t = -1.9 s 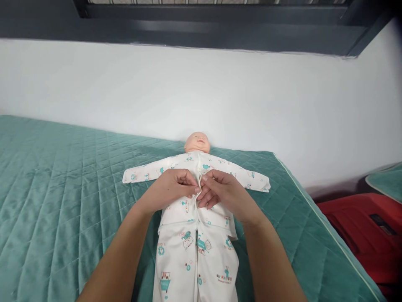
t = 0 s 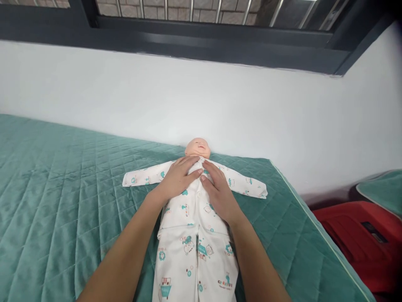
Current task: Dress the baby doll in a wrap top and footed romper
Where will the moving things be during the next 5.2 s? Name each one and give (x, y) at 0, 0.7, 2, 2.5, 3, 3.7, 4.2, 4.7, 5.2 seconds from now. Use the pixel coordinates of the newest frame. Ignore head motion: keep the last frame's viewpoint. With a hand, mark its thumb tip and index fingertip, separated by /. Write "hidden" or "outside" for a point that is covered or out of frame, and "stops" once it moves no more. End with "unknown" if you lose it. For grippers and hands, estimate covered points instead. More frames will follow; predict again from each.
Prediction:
white printed baby pants: (197, 263) (197, 263) (197, 263) (196, 252) (197, 258) (194, 252) (195, 252) (196, 252) (195, 249)
left hand: (202, 169)/(203, 158) (197, 165)/(201, 158) (125, 205)/(128, 189) outside outside outside outside outside outside
right hand: (203, 176)/(201, 163) (205, 173)/(203, 161) (247, 277)/(241, 243) outside outside outside outside outside outside

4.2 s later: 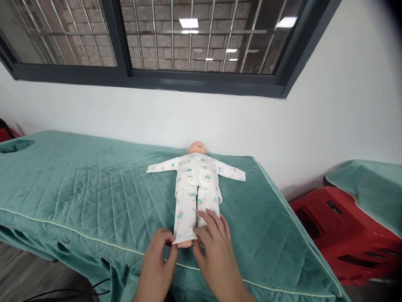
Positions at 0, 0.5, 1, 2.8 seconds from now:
left hand: (175, 241)/(176, 245) (190, 250)/(196, 237) (197, 239)/(202, 236) unknown
right hand: (201, 237)/(192, 235) (215, 252)/(211, 233) (219, 248)/(212, 244) unknown

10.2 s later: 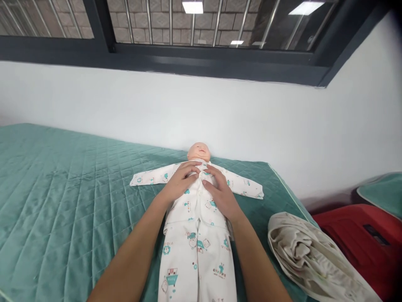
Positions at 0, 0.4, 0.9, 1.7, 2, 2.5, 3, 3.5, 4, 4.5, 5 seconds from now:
white printed baby top: (198, 192) (198, 191) (198, 189) (199, 191) (199, 191) (199, 192) (185, 188) (168, 197) (165, 202) (166, 194) (165, 196)
left hand: (198, 174)/(201, 176) (200, 175)/(203, 174) (202, 174)/(201, 177) (199, 194)/(201, 192) (199, 195)/(202, 191) (202, 192)/(199, 192) (182, 168)/(183, 174) (170, 169)/(169, 170) (174, 170)/(173, 163) (161, 169)/(163, 165) (163, 169)/(163, 165)
right hand: (204, 181)/(204, 171) (206, 183)/(203, 176) (206, 182)/(206, 171) (204, 192)/(207, 170) (203, 191)/(205, 169) (205, 189)/(203, 188) (225, 177)/(226, 177) (230, 180)/(231, 176) (224, 177)/(221, 169) (234, 174)/(227, 174) (189, 168)/(182, 163)

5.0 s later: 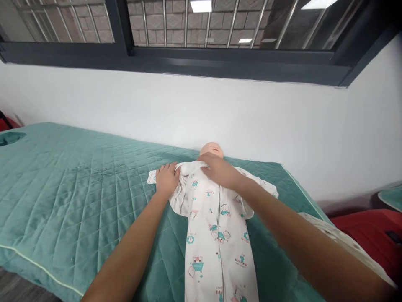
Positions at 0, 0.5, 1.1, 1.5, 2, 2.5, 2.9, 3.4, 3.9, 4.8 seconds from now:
baby doll: (214, 186) (215, 185) (224, 187) (222, 187) (219, 188) (219, 187) (219, 187) (219, 187) (214, 183) (204, 178)
white printed baby top: (180, 194) (178, 194) (185, 196) (184, 196) (185, 196) (193, 197) (270, 202) (279, 202) (290, 209) (288, 204)
left hand: (179, 167)/(178, 164) (178, 169)/(178, 165) (172, 172)/(177, 166) (171, 172)/(174, 169) (179, 174)/(180, 163) (181, 172)/(182, 165) (177, 172)/(178, 165) (182, 183)/(184, 172) (247, 180)/(245, 178) (242, 184)/(242, 177)
right hand: (206, 167)/(199, 162) (182, 171)/(181, 170) (199, 165)/(192, 162) (192, 169)/(188, 166) (204, 163)/(200, 159) (244, 179)/(237, 171) (257, 183)/(249, 175) (252, 179)/(250, 175) (254, 179)/(250, 177) (258, 180)/(253, 180)

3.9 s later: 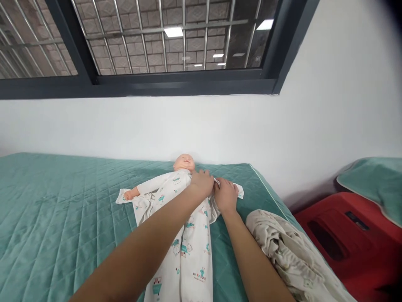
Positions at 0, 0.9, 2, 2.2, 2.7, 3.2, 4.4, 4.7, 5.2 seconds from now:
baby doll: (182, 191) (174, 188) (168, 190) (168, 192) (174, 192) (182, 187) stops
white printed baby top: (214, 207) (217, 203) (210, 204) (209, 202) (204, 197) stops
white printed baby pants: (183, 241) (183, 241) (183, 241) (183, 241) (183, 241) (183, 241) (170, 232) (171, 234) (174, 243)
left hand: (209, 184)/(209, 182) (209, 187)/(210, 181) (202, 182)/(202, 174) (191, 183)/(190, 175) (153, 193)/(152, 185) (161, 182)/(160, 176) (169, 182)/(173, 183) (172, 184)/(171, 187) (159, 188)/(157, 200)
right hand: (217, 182)/(215, 180) (221, 182)/(219, 182) (221, 181)/(218, 178) (222, 184)/(220, 176) (221, 186)/(219, 174) (224, 178)/(228, 171) (177, 196)/(182, 176) (179, 195)/(185, 188) (186, 194)/(193, 198)

